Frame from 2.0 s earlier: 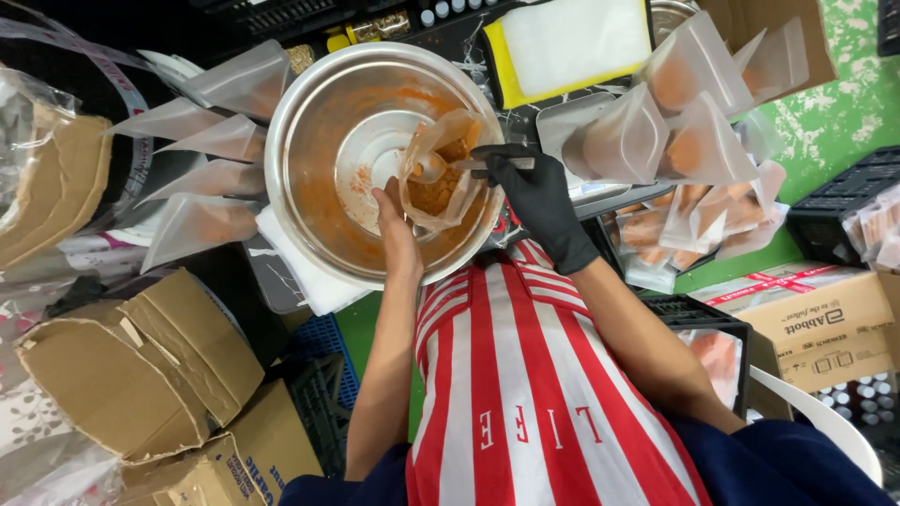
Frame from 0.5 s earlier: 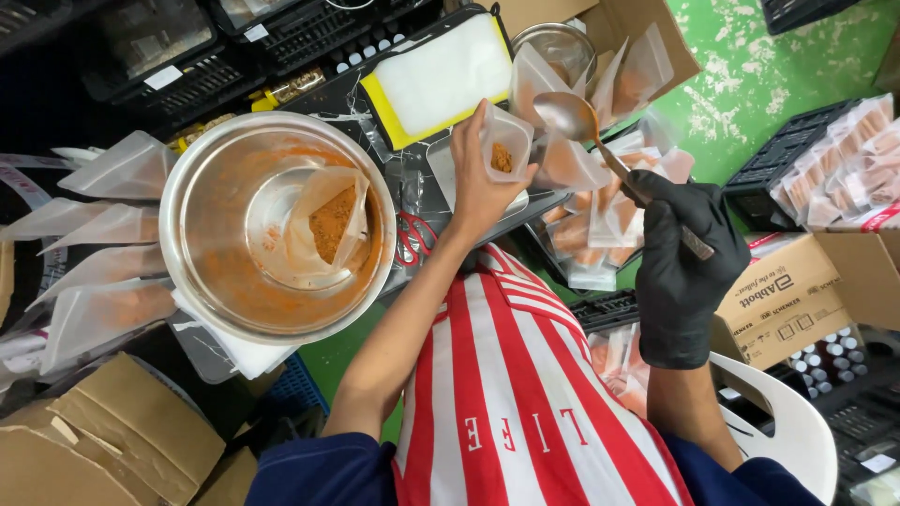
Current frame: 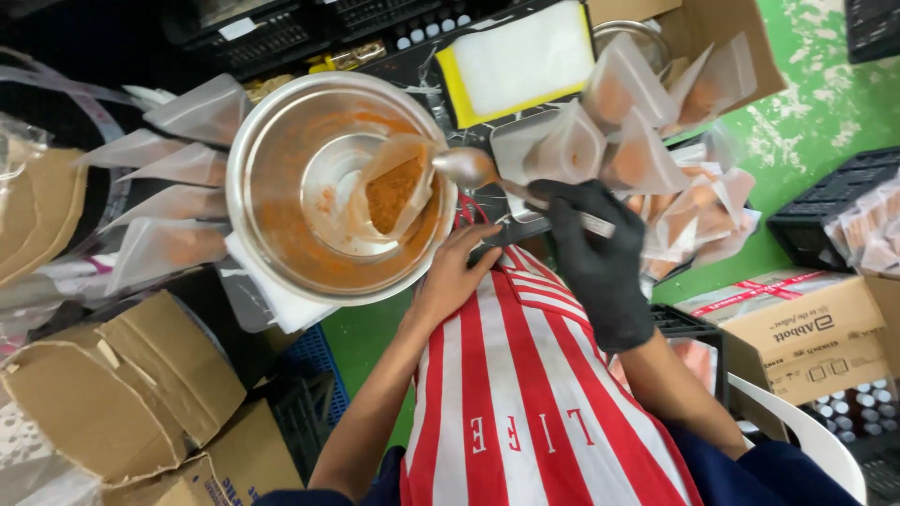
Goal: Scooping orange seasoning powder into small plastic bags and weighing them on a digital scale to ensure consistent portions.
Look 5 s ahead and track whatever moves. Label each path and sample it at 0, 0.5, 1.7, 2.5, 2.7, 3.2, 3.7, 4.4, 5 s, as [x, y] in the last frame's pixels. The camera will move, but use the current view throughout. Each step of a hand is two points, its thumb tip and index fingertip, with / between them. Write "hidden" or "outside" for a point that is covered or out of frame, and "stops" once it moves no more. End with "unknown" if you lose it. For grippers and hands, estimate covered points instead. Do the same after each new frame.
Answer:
metal spoon: [517, 190] [388, 208] [416, 214] [416, 214] [416, 214] [416, 214] hidden hidden hidden
small frosted plastic pouch: [565, 149] [565, 149] [575, 155] [573, 135] [574, 133] [562, 152] stops
left hand: [498, 252]/[503, 227] [435, 279]/[435, 267] [602, 211]/[559, 106] [582, 162]/[574, 87] [582, 163]/[576, 85] [546, 234]/[526, 180] [463, 274]/[461, 260] [454, 275]/[458, 256] [421, 244]/[405, 217]
right hand: [549, 193]/[540, 191] [391, 213]/[390, 205] [527, 318]/[512, 304] [551, 325]/[534, 311] [549, 324]/[531, 310] [520, 294]/[516, 286] [397, 205]/[401, 197] [403, 214]/[414, 216] [427, 196]/[422, 178]

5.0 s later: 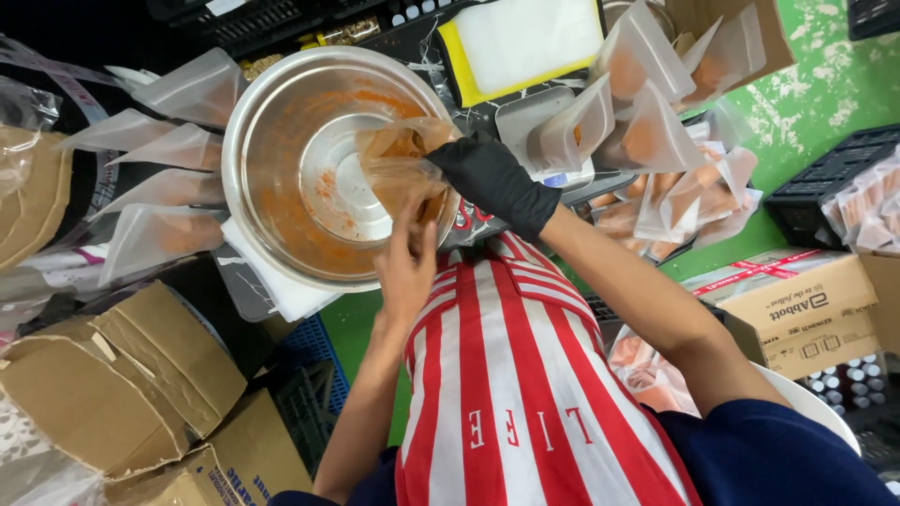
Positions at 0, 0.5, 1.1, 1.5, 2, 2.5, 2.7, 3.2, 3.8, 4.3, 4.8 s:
metal spoon: hidden hidden [443, 155] [498, 124] [791, 160] [731, 161] [753, 166] [773, 170] [766, 162] [753, 160] [747, 169]
small frosted plastic pouch: [574, 129] [574, 129] [574, 129] [579, 129] [584, 129] [646, 145] [674, 142] [697, 138] stops
left hand: [431, 226]/[414, 198] [425, 201]/[419, 176] [421, 224]/[426, 197] [516, 240]/[509, 201] [572, 161]/[558, 113] [567, 141]/[584, 88] [582, 130]/[600, 78] [611, 121]/[611, 69] [598, 118]/[608, 66] [585, 117]/[607, 72] [588, 120]/[607, 77]
right hand: [433, 176]/[428, 158] [421, 179]/[418, 179] [446, 152]/[444, 144] [516, 116]/[509, 134] [883, 149]/[831, 182] [793, 152]/[763, 153] [860, 159]/[814, 180] [895, 167]/[830, 177] [877, 167]/[880, 212] [854, 169]/[853, 206] [854, 173]/[801, 186]

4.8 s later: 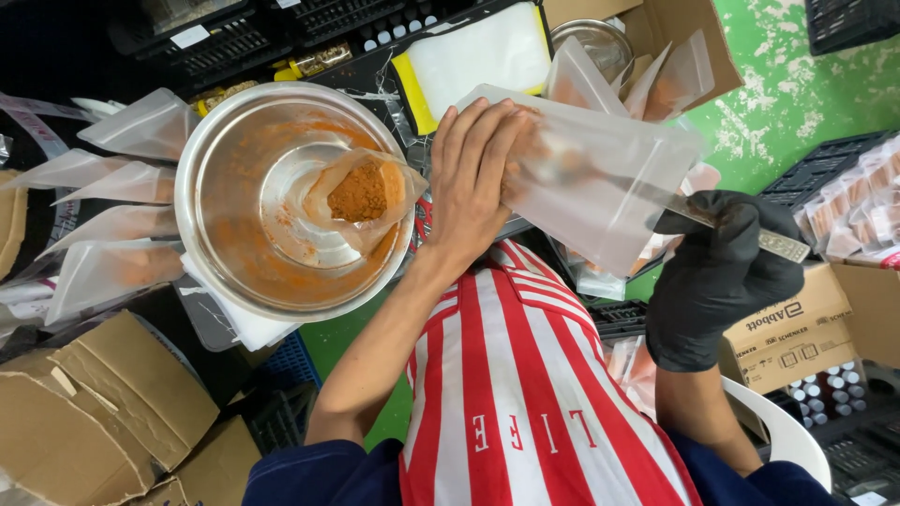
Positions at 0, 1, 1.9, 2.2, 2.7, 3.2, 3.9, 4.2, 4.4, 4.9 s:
metal spoon: [661, 200] [652, 216] [375, 200] [398, 191] stops
small frosted plastic pouch: [591, 176] [511, 164] [511, 161] [514, 159] [540, 195] [517, 205] [342, 307] [266, 361] [240, 345] [189, 323]
large steel bowl: [294, 201] [294, 201] [294, 201] [294, 201] [294, 201] [294, 201] [294, 201] [294, 201] [294, 201] [313, 201]
left hand: [505, 156]/[519, 116] [517, 187]/[496, 145] [446, 238]/[435, 224] [493, 186]/[489, 180] [480, 183]/[472, 207] [461, 214]/[446, 239] [355, 318]/[362, 312] [83, 424]/[176, 410] [182, 304]/[175, 297] [244, 271]/[265, 257]
right hand: [745, 207]/[706, 218] [741, 249]/[722, 254] [375, 212]/[369, 198] [449, 224]/[440, 202] [581, 175]/[607, 147] [549, 171]/[576, 152] [373, 298]/[370, 287] [305, 345]/[292, 342] [254, 333]/[246, 329] [190, 319]/[179, 317]

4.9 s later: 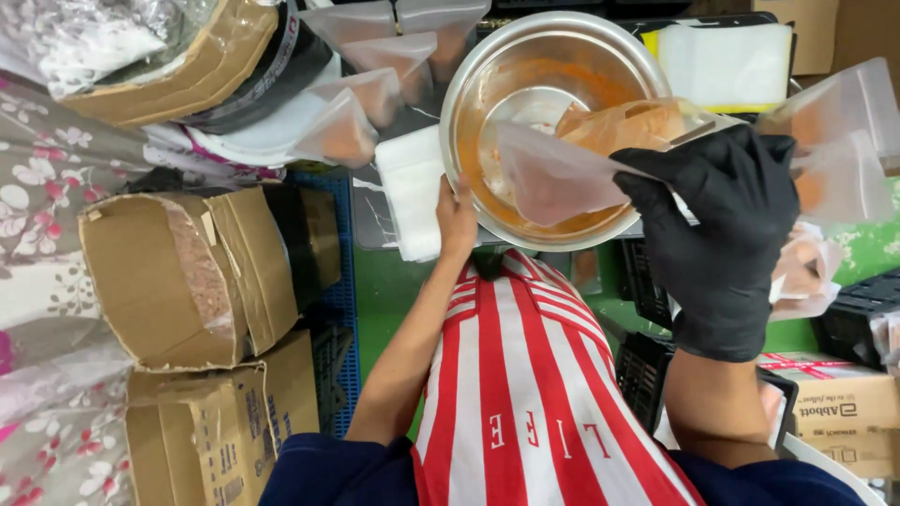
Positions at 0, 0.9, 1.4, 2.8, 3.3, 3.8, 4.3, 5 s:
small frosted plastic pouch: [560, 174] [390, 109] [417, 95] stops
small frosted plastic pouch: hidden hidden hidden [543, 176] [577, 178] [560, 117] [504, 38] [566, 83]
left hand: [461, 175]/[467, 173] [466, 201]/[441, 148] [448, 225]/[419, 178] [506, 202]/[500, 204] [567, 219]/[549, 230] [559, 186]/[558, 191] [530, 149]/[525, 89] [506, 67]/[490, 64]
right hand: [620, 160]/[628, 151] [391, 79]/[384, 69] [439, 63]/[424, 70] [547, 149]/[563, 100] [572, 225]/[584, 230] [578, 128]/[580, 120] [577, 123]/[565, 130] [650, 76]/[643, 117]

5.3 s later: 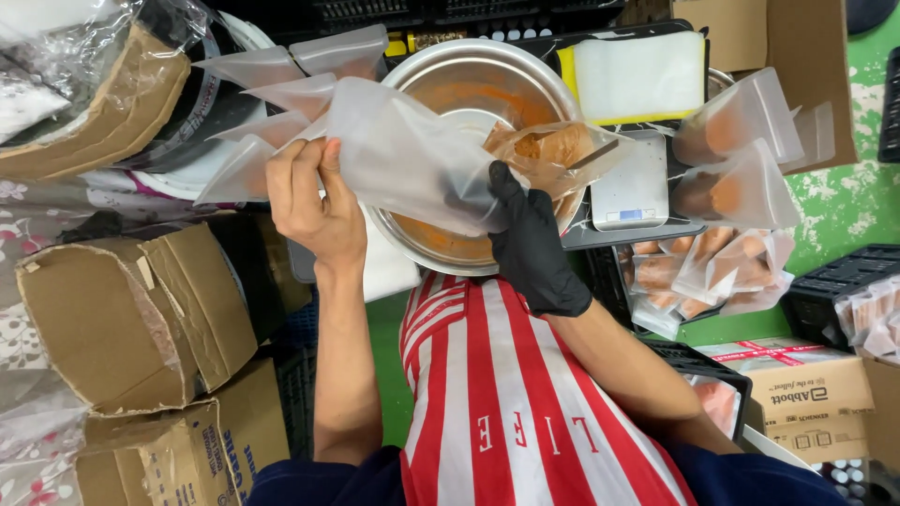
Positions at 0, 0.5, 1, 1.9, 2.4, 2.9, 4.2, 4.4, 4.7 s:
metal spoon: [586, 157] [586, 157] [586, 157] [555, 170] [540, 176] [549, 151] [617, 140] [624, 145] [668, 137]
small frosted plastic pouch: [415, 155] [416, 157] [458, 214] [445, 218] [479, 219] [482, 221] [457, 192] [462, 162] [478, 157]
left hand: [330, 136]/[330, 142] [333, 140]/[330, 149] [240, 189]/[276, 132] [433, 166]/[454, 166] [455, 180]/[474, 186] [460, 179]/[473, 185] [466, 180]/[446, 153] [497, 200]/[453, 114] [497, 192]/[477, 114]
right hand: [498, 158]/[509, 196] [498, 167]/[513, 211] [518, 214]/[506, 229] [541, 164]/[537, 153] [538, 189]/[530, 181] [543, 149]/[541, 155] [641, 118]/[624, 117] [659, 130]/[643, 127] [731, 116]/[700, 131]

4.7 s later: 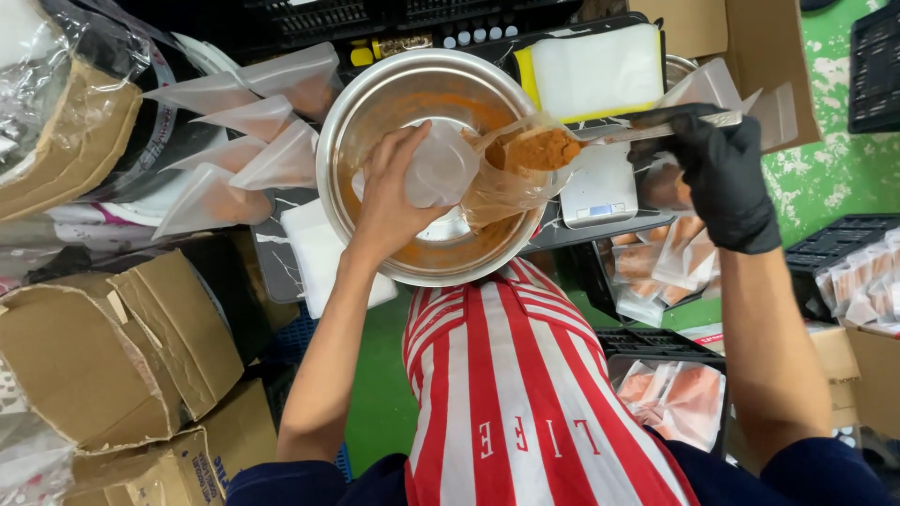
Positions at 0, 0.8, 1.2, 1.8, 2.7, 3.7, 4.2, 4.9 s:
metal spoon: [619, 136] [575, 130] [540, 146] [511, 158] [512, 167] [574, 151] [612, 151] [473, 169]
small frosted plastic pouch: [439, 166] [442, 167] [407, 170] [397, 171] [397, 171] [397, 171] [422, 157] [438, 162]
left hand: [456, 201]/[429, 126] [469, 202]/[428, 131] [443, 193]/[380, 133] [442, 208]/[441, 225] [452, 199]/[459, 206] [440, 230]/[342, 158] [447, 194]/[406, 119] [464, 207]/[422, 124]
right hand: [675, 113]/[648, 128] [591, 152]/[577, 147] [548, 140]/[545, 139] [513, 160]/[506, 152] [517, 176]/[507, 174] [610, 131]/[597, 132] [669, 128]/[651, 140] [486, 183]/[469, 178]

